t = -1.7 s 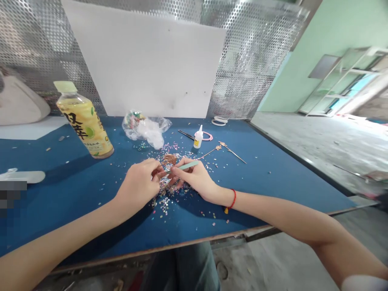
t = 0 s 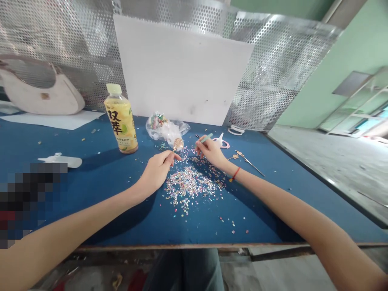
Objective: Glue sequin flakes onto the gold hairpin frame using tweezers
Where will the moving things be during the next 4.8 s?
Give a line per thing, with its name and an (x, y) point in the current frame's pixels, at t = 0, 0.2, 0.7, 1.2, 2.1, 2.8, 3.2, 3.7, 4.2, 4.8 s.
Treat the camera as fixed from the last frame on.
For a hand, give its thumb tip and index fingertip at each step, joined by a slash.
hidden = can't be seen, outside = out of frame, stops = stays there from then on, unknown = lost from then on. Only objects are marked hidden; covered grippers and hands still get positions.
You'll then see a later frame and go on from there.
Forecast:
mint green tweezers: (201, 143) (199, 140) (198, 140) (199, 140) (224, 165) (220, 175) (218, 175) stops
gold hairpin frame with ornate head: (178, 145) (180, 150) (182, 155) (182, 155) (195, 180) (198, 184) stops
left hand: (174, 154)/(179, 162) (174, 158)/(179, 168) (174, 162)/(175, 175) (174, 163)/(177, 174) (175, 187)/(179, 191) (176, 190)/(177, 195) stops
right hand: (196, 142)/(198, 146) (194, 142)/(196, 145) (194, 144)/(196, 147) (194, 143)/(196, 146) (210, 167)/(208, 171) (204, 179)/(204, 180) stops

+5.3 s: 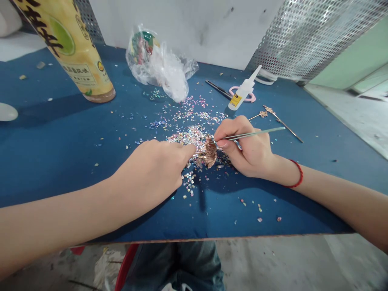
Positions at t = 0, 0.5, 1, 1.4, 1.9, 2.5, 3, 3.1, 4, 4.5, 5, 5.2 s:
mint green tweezers: (249, 134) (247, 133) (247, 133) (257, 112) (236, 99) (215, 83) (213, 85) (213, 85) (237, 72) (264, 126) (255, 138) (253, 140)
right hand: (220, 143)/(216, 148) (220, 141)/(217, 147) (223, 138)/(218, 145) (230, 117)/(226, 125) (225, 102)/(226, 110) (205, 90)/(208, 96) (204, 93)/(207, 98) (204, 92)/(206, 98) (219, 82)/(220, 93) (235, 134)/(228, 137) (225, 145)/(223, 149) (223, 145)/(222, 148)

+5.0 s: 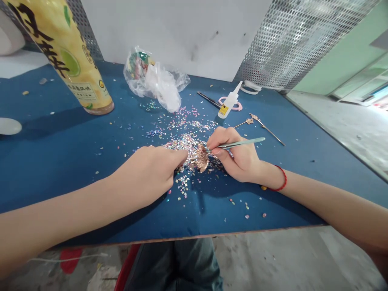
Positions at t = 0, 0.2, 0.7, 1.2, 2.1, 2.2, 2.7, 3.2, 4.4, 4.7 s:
mint green tweezers: (236, 144) (235, 145) (234, 144) (238, 143) (232, 143) (233, 143) (252, 115) (213, 100) (204, 94) (201, 98)
right hand: (212, 150)/(211, 154) (211, 151)/(210, 153) (211, 149)/(211, 152) (213, 149)/(212, 152) (210, 150)/(210, 155) (212, 150)/(211, 154) (233, 118)/(229, 121) (205, 106)/(205, 111) (196, 102)/(197, 105) (193, 104)/(193, 108)

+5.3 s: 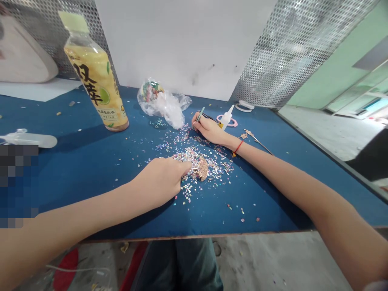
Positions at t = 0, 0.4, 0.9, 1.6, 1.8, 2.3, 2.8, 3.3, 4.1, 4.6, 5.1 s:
mint green tweezers: (199, 117) (199, 116) (197, 115) (221, 128) (228, 150) (226, 153) (227, 154) (226, 156) (230, 150) (226, 152) (226, 153)
right hand: (193, 123)/(195, 126) (194, 122)/(195, 125) (193, 122)/(194, 125) (212, 133)/(210, 140) (215, 153)/(213, 160) (211, 157)/(209, 163) (212, 159)/(210, 163) (209, 159)/(211, 164) (213, 155)/(216, 162) (211, 159)/(210, 163) (211, 159)/(210, 165)

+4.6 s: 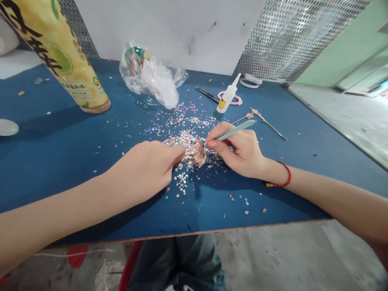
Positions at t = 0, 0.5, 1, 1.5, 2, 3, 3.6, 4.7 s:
mint green tweezers: (229, 133) (228, 135) (230, 136) (245, 127) (228, 114) (223, 120) (222, 122) (242, 137)
gold hairpin frame with ornate head: (198, 153) (198, 153) (198, 153) (198, 153) (191, 139) (193, 145) (193, 145) (200, 155)
left hand: (169, 160)/(169, 170) (167, 162)/(168, 171) (167, 160)/(169, 170) (169, 160)/(169, 170) (159, 146)/(168, 152) (164, 149)/(169, 156) (163, 150)/(170, 157) (168, 163)/(171, 170)
right hand: (209, 142)/(208, 148) (209, 143)/(208, 150) (210, 143)/(209, 150) (220, 134)/(216, 141) (219, 118)/(219, 128) (214, 137)/(215, 142) (213, 137)/(214, 143) (218, 145)/(214, 151)

